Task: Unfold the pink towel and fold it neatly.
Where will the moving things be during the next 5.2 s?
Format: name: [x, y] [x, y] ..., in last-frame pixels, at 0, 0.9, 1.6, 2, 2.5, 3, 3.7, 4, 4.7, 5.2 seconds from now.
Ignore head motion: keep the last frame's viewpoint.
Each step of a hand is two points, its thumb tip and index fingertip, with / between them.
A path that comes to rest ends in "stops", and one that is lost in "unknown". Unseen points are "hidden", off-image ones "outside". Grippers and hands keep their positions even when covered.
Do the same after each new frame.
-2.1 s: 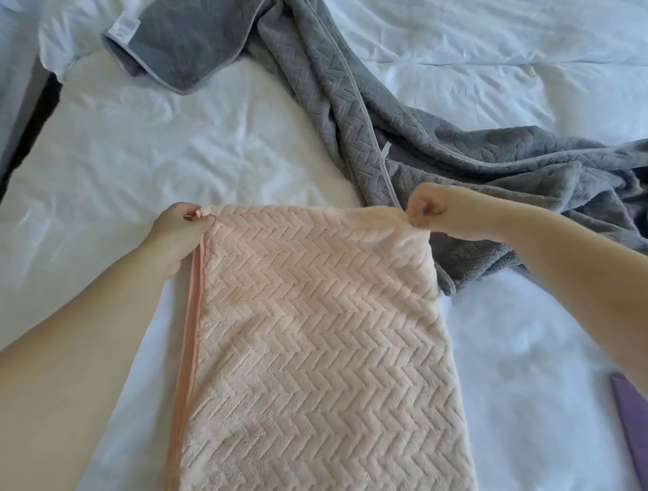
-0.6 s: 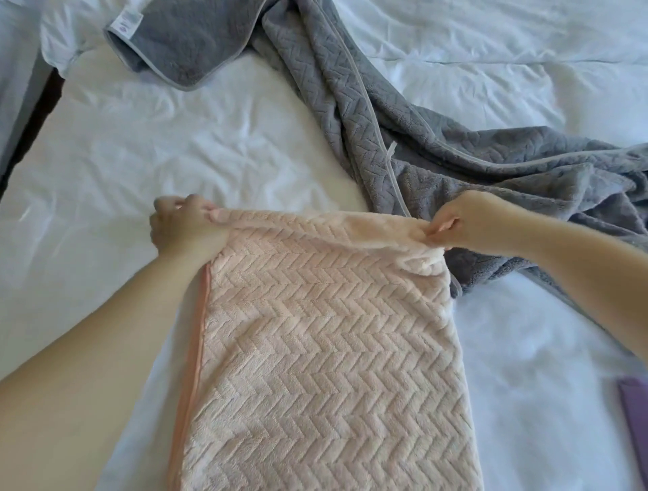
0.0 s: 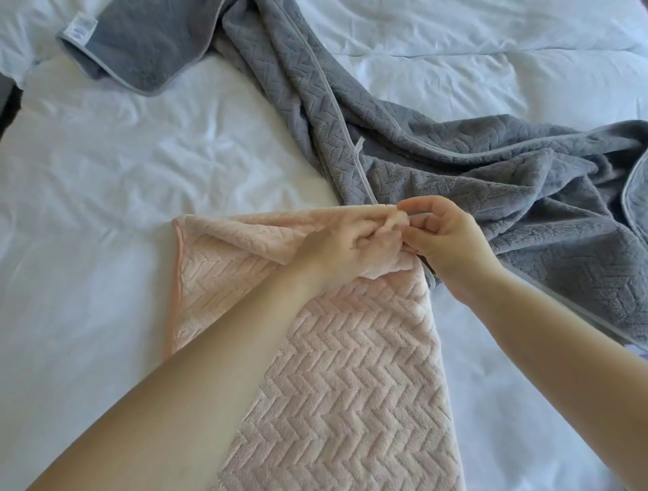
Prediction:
pink towel: [329, 364] [327, 354] [321, 351] [324, 342] [325, 361] [325, 361] [325, 361] [325, 361] [325, 361] [317, 432]
left hand: [397, 236]/[394, 235] [379, 189]/[371, 195] [225, 231]/[205, 240] [210, 214]/[208, 210] [225, 201]/[217, 169] [242, 258]/[231, 222] [261, 474]/[259, 409] outside outside outside
right hand: [396, 227]/[397, 209] [384, 209]/[374, 200] [391, 217]/[409, 225] [398, 206]/[416, 205] [390, 205]/[390, 178] [386, 249]/[410, 214] [370, 473]/[390, 413] outside outside outside

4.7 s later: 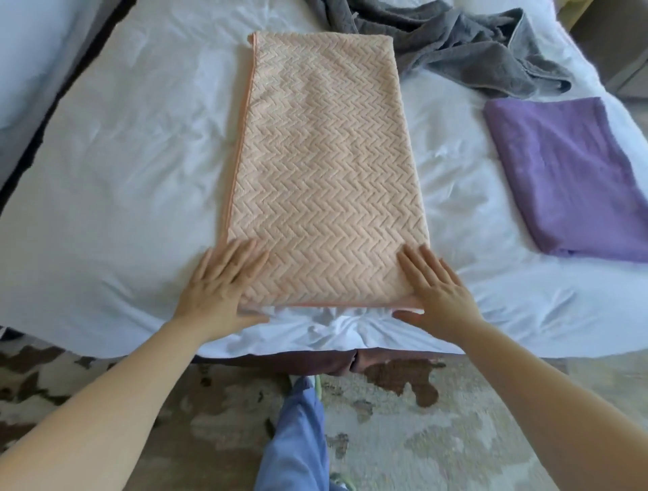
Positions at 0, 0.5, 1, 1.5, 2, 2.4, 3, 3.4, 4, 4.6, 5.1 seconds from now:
pink towel: [324, 167] [327, 146] [328, 127] [327, 109] [327, 109] [324, 111] [340, 127] [341, 147] [335, 153] [332, 147] [332, 147]
left hand: [265, 314]/[259, 256] [227, 216]/[225, 196] [250, 80]/[242, 95] [288, 85]/[284, 75] [288, 131]/[278, 112] [258, 187]/[267, 146] [224, 131]/[229, 133] [255, 69]/[264, 111] [248, 120]/[243, 132] [322, 138]/[309, 105] [321, 142]/[309, 112]
right hand: [392, 313]/[403, 252] [443, 209]/[446, 210] [415, 86]/[411, 105] [371, 94]/[381, 81] [384, 137]/[398, 111] [390, 184]/[384, 142] [449, 164]/[450, 160] [431, 94]/[416, 117] [413, 123]/[415, 138] [361, 133]/[374, 107] [360, 142]/[374, 117]

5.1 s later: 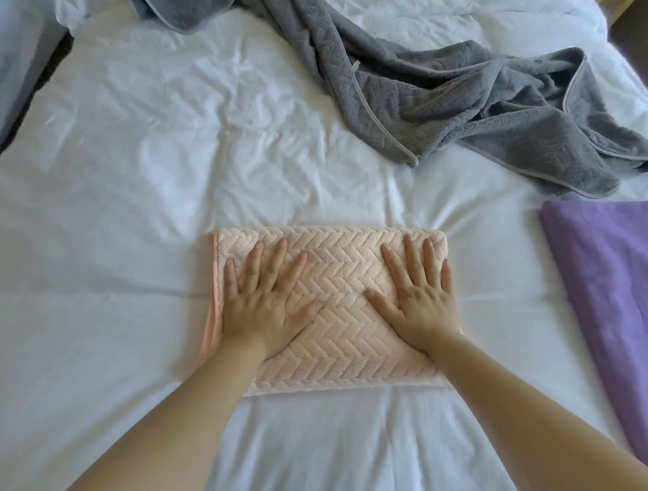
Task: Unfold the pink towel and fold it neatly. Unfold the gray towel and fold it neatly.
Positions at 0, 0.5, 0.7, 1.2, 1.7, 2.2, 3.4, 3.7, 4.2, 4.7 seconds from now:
pink towel: [332, 307] [332, 312] [335, 313] [532, 265] outside outside outside stops
gray towel: [420, 86] [420, 86] [420, 86] [420, 86] [420, 86] [420, 86] [420, 86] [420, 86] [426, 68] outside
left hand: [315, 298]/[296, 247] [247, 281]/[207, 261] [236, 265]/[227, 275] [436, 148]/[405, 170] outside outside outside [550, 129]/[556, 101] [371, 141]/[374, 136] outside
right hand: [371, 288]/[389, 243] [410, 260]/[458, 231] [420, 264]/[456, 250] outside outside outside outside outside [472, 162]/[485, 139] outside

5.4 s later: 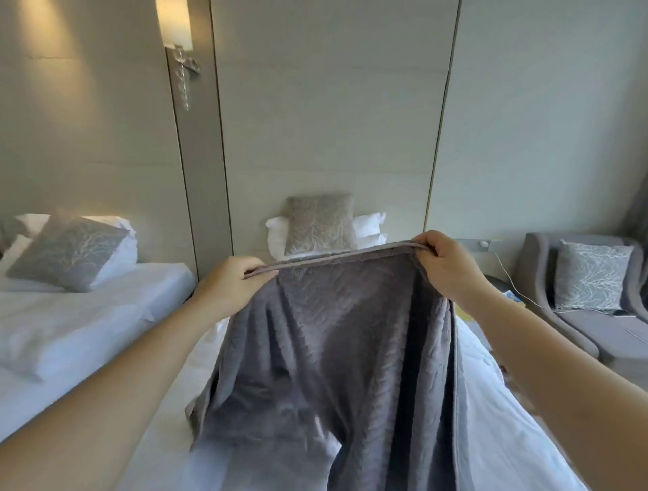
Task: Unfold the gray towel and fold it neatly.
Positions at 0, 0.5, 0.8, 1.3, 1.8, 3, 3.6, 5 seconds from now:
gray towel: [349, 359] [326, 386] [341, 396] [338, 418] [333, 410] [361, 413] [336, 397] [351, 395]
left hand: [274, 268]/[255, 286] [286, 227]/[291, 227] [299, 223]/[309, 228] [342, 213]/[349, 204] [303, 182]/[307, 178] [365, 244]/[360, 245] [288, 209]/[290, 204] [335, 199]/[338, 193]
right hand: [419, 247]/[407, 247] [371, 300]/[380, 311] [392, 277]/[387, 277] [355, 292]/[357, 288] [363, 345]/[367, 344] [387, 403]/[398, 395] [396, 409]/[406, 408] [365, 388]/[374, 383]

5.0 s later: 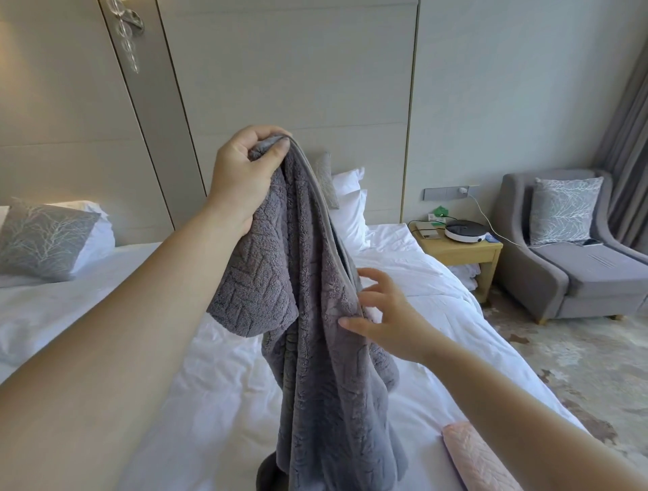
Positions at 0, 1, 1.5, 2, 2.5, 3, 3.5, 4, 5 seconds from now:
gray towel: [314, 324] [347, 405] [320, 401] [312, 393] [325, 417] [315, 411] [310, 408] [297, 378] [312, 383]
left hand: [288, 142]/[289, 134] [342, 265]/[323, 295] [338, 299]/[332, 277] [284, 290]/[301, 276] [340, 305]/[340, 313] [349, 309]/[349, 284] [331, 285]/[333, 284] [259, 187]/[276, 191] [276, 223]/[291, 216]
right hand: [338, 325]/[349, 321] [354, 324]/[366, 322] [366, 310]/[365, 300] [370, 310]/[373, 304] [351, 320]/[353, 317] [350, 305]/[356, 296] [340, 302]/[342, 297] [336, 352]/[336, 349] [373, 359]/[379, 356]

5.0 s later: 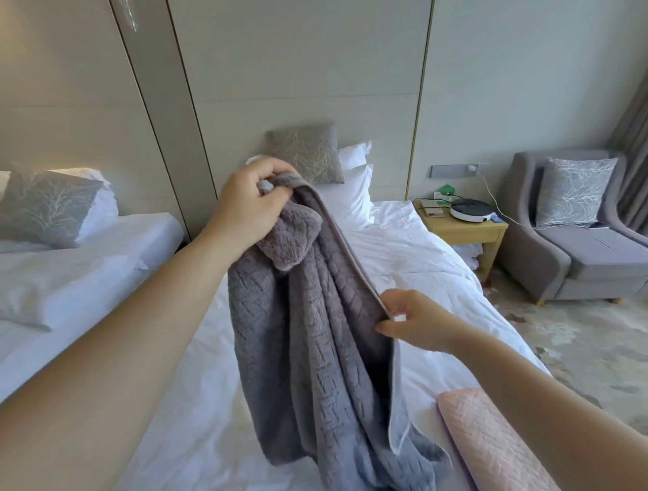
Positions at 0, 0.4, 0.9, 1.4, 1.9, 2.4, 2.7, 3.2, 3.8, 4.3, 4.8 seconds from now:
gray towel: [319, 344] [337, 349] [339, 374] [338, 359] [343, 375] [327, 390] [323, 399] [302, 354] [303, 312] [316, 304] [308, 304]
left hand: [286, 186]/[302, 178] [300, 252]/[280, 216] [345, 277]/[344, 277] [295, 252]/[298, 245] [282, 268]/[276, 267] [286, 256]/[306, 256] [338, 295]/[322, 273] [266, 208]/[274, 206] [197, 188]/[203, 189] [199, 172]/[204, 169] [198, 171]/[194, 174]
right hand: [378, 324]/[383, 322] [374, 263]/[362, 261] [389, 303]/[386, 297] [416, 295]/[413, 292] [416, 265]/[426, 262] [356, 265]/[355, 269] [335, 271]/[321, 264] [340, 325]/[341, 316] [394, 208]/[400, 202] [415, 179]/[432, 170] [408, 176]/[412, 163]

